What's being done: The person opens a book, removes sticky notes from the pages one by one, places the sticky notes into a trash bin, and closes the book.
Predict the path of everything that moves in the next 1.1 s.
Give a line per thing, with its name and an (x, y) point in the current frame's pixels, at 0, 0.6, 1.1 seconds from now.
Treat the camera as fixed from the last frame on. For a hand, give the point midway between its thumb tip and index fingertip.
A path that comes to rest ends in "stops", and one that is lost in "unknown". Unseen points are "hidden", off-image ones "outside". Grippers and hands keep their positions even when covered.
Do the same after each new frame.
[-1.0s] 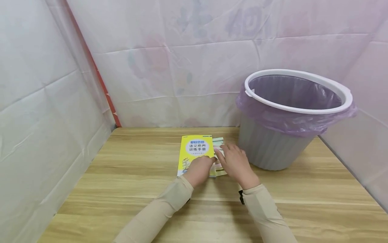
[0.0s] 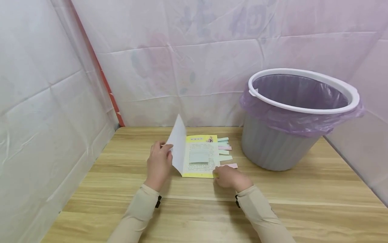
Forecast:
yellow-covered book: (193, 155) (185, 155) (185, 156)
left hand: (176, 150) (179, 165) (190, 171)

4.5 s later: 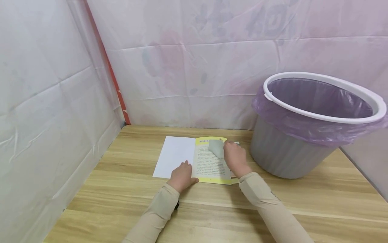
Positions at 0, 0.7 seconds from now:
pale green square sticky note: (216, 148) (228, 138)
right hand: (232, 149) (243, 138)

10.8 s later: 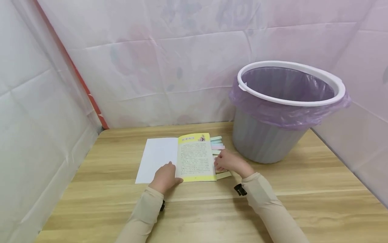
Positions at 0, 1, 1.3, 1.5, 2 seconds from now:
left hand: (183, 179) (188, 173) (193, 177) (191, 175) (186, 170)
right hand: (224, 166) (216, 163) (223, 164) stops

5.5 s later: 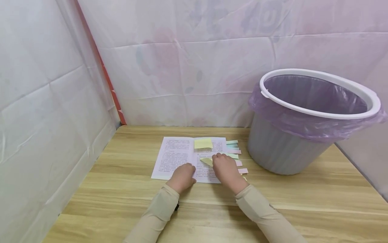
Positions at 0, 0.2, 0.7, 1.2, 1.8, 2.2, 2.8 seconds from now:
yellow square sticky note: (208, 161) (209, 160) (215, 157) (223, 150) (283, 90) (306, 96) hidden
right hand: (223, 166) (225, 165) (232, 160) (238, 154) (310, 103) (335, 91) (318, 96)

